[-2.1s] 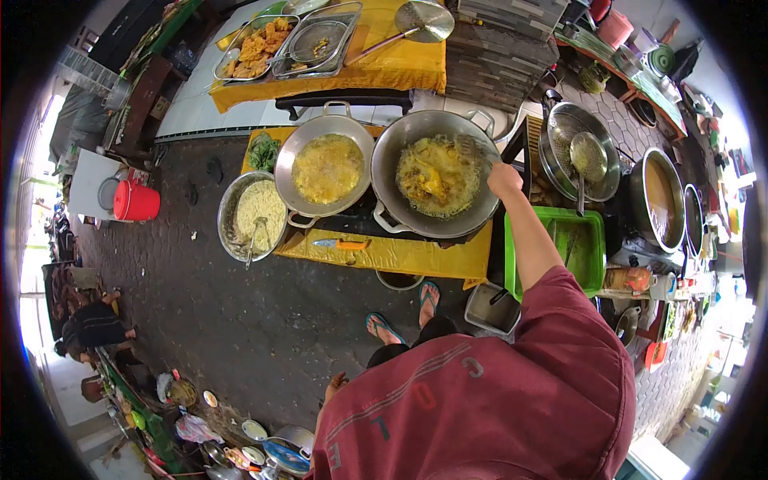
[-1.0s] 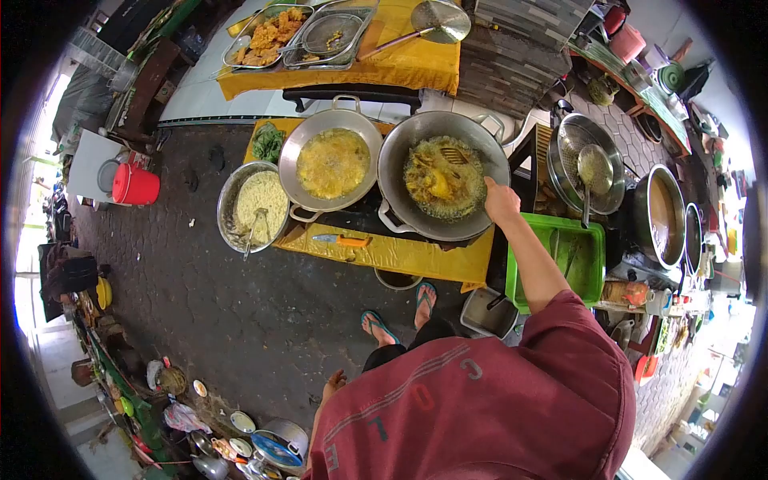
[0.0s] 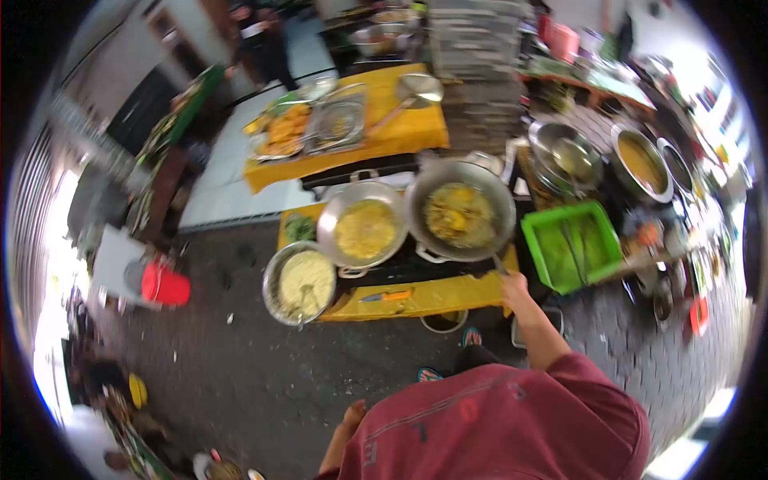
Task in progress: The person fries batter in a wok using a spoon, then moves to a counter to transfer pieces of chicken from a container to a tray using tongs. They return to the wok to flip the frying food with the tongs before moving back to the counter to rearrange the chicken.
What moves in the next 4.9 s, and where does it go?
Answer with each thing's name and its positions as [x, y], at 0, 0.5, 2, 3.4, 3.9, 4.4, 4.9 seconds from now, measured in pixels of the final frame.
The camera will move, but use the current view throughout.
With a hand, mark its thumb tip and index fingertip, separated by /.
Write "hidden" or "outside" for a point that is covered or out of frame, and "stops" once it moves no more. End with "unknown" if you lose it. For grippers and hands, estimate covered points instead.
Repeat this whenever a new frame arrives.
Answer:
slotted metal spatula: [493, 252] [478, 231] [350, 66] [462, 239] [482, 213] [459, 206] [474, 222]
long-handled wire mesh strainer: [331, 127] [331, 127] [322, 103] [392, 179] [383, 176] [391, 179] [408, 178]
left hand: [363, 400]/[369, 399] [298, 285]/[300, 279] [276, 159]/[273, 152] [366, 259]/[373, 266] [359, 256]/[367, 261] [383, 255]/[387, 261] [407, 255]/[409, 260]
right hand: [508, 269]/[504, 272] [488, 264]/[486, 266] [358, 121]/[365, 104] [476, 262]/[480, 263] [499, 244]/[499, 238] [481, 225]/[484, 226] [499, 234]/[493, 226]

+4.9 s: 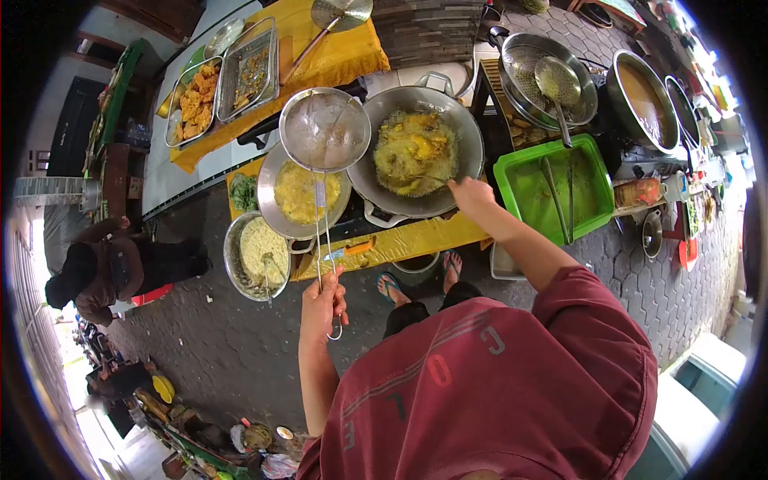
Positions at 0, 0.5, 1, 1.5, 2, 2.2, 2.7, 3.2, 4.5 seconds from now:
slotted metal spatula: [428, 179] [423, 179] [432, 145] [450, 113] [448, 144] [450, 155] [439, 185] [446, 167] [453, 115]
long-handled wire mesh strainer: [323, 154] [321, 151] [312, 168] [327, 175] [356, 166] [357, 166] [368, 172] [411, 175] [415, 163]
golden fried chicken: [416, 146] [417, 147] [412, 142] [416, 138] [415, 145] [417, 153] [412, 164] [414, 148] [417, 131]
left hand: [334, 275]/[342, 270] [335, 270]/[343, 265] [332, 283]/[338, 278] [338, 275]/[346, 276] [354, 241]/[355, 255] [355, 238]/[353, 251] [372, 241]/[375, 250] [413, 241]/[424, 242] [420, 263]/[419, 261]
right hand: [461, 193]/[453, 181] [449, 203]/[440, 188] [448, 175]/[440, 153] [467, 140]/[468, 136] [467, 164]/[469, 165] [468, 185]/[468, 187] [459, 196]/[461, 198] [459, 188]/[460, 187] [483, 154]/[472, 130]

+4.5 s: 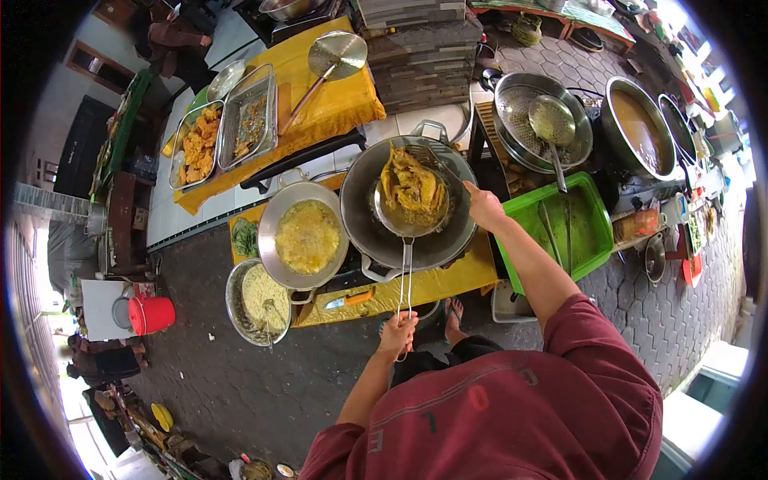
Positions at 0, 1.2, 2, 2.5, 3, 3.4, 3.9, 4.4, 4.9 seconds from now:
slotted metal spatula: [446, 168] [468, 153] [477, 208] [469, 213] [475, 206] [469, 218] [467, 219] [468, 214] [449, 208]
long-handled wire mesh strainer: [409, 218] [387, 203] [390, 218] [391, 223] [387, 210] [398, 240] [395, 234] [398, 237] [294, 175]
golden fried chicken: [412, 185] [393, 168] [394, 186] [391, 190] [386, 172] [400, 209] [398, 202] [401, 206] [295, 142]
left hand: [415, 318]/[415, 315] [394, 325]/[396, 321] [405, 329]/[406, 323] [405, 333]/[405, 329] [396, 332]/[396, 324] [398, 339]/[398, 336] [397, 342]/[398, 336] [395, 343]/[395, 340] [284, 300]/[294, 292]
right hand: [477, 206]/[466, 182] [496, 208]/[489, 175] [505, 257]/[502, 235] [502, 256]/[499, 236] [502, 254]/[500, 237] [496, 260]/[493, 244] [493, 263]/[490, 248] [491, 257]/[486, 244] [470, 263]/[467, 248]

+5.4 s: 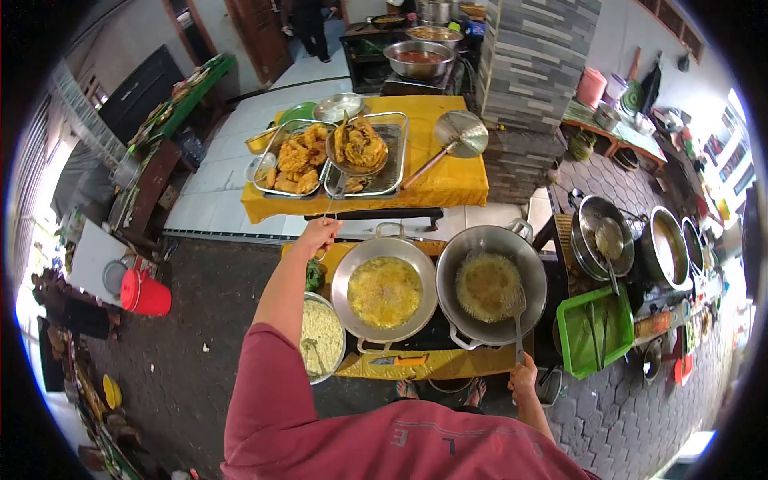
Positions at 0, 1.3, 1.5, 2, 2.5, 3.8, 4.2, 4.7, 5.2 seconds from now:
slotted metal spatula: [517, 318] [624, 348] [647, 359] [629, 340] [616, 325] [619, 323] [619, 323] hidden hidden
metal tongs: [598, 335] [598, 335] [598, 335] [598, 335] [598, 335] [599, 331] [601, 329] [514, 388] hidden
left hand: [341, 223]/[338, 229] [407, 454]/[400, 444] [423, 453]/[415, 444] outside outside [570, 350]/[551, 347] [508, 411]/[485, 411] outside outside
right hand: [518, 362]/[521, 351] [618, 391]/[618, 391] [633, 392]/[632, 392] [622, 369]/[621, 366] [616, 357]/[622, 349] [603, 350]/[612, 335] [602, 356]/[614, 331] [538, 412]/[536, 403] outside

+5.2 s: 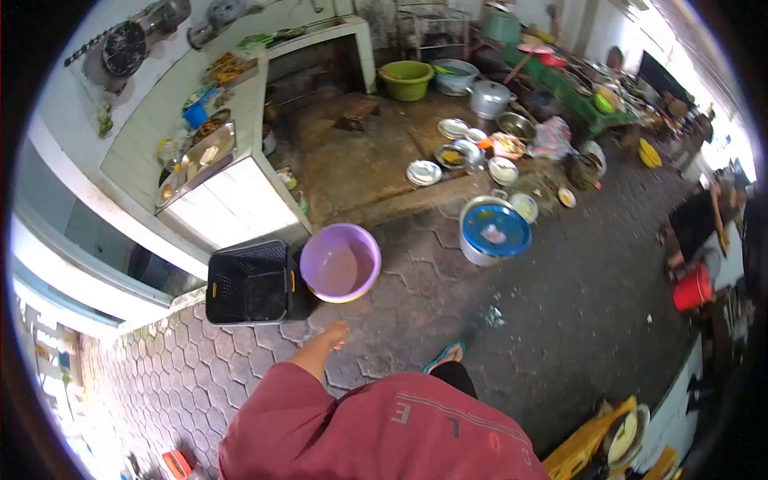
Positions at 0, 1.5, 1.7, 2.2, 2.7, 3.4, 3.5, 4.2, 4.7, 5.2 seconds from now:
metal tongs: hidden [371, 75] [311, 49] [263, 47] [234, 37] [214, 54] [212, 56] [214, 54] [212, 56] [223, 45]
left hand: [350, 330]/[346, 325] [246, 100]/[234, 101] [243, 102]/[232, 106] [243, 101]/[233, 106] [242, 85]/[235, 90] [247, 79]/[241, 83] [250, 82]/[244, 85] stops
right hand: [543, 418]/[542, 421] [380, 76]/[384, 74] [321, 47]/[323, 44] [273, 43]/[273, 41] [244, 33]/[241, 32] [220, 48]/[220, 49] [218, 51]/[218, 53] [222, 49]/[221, 50] [221, 52]/[221, 53] [231, 39]/[230, 40]

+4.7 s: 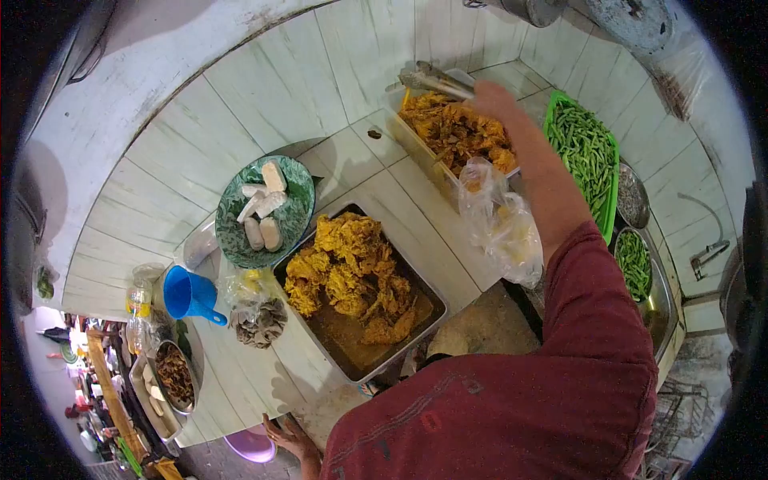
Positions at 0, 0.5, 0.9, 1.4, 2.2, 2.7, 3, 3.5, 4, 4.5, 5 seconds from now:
metal tongs: [439, 83] [479, 108] [492, 104] [552, 138] [442, 89] [471, 43] [443, 136] [371, 283] [415, 324] [394, 319] [379, 179]
long yellow marinated chicken piece: hidden [424, 108] [424, 108] [424, 108] [418, 96] [412, 47] [368, 175] [325, 323] stops
yellow marinated chicken piece: [390, 325] [390, 325] [390, 325] [390, 325] [390, 325] [390, 325] [390, 325] [390, 325] [387, 332] [365, 340] [357, 334]
left hand: [285, 420]/[264, 416] [273, 422]/[254, 421] [264, 424]/[245, 423] [236, 425]/[219, 423] [289, 260]/[250, 242] [266, 304]/[227, 292] [215, 396]/[180, 396] [220, 453]/[192, 452] [234, 440]/[205, 437] unknown
right hand: [472, 105]/[478, 101] [526, 121]/[522, 112] [537, 101]/[540, 95] [583, 156]/[593, 159] [475, 106]/[478, 102] [505, 73]/[508, 64] [503, 171]/[500, 168] [416, 285]/[421, 270] [458, 300]/[444, 292] [441, 289]/[427, 282] [444, 180]/[428, 155]

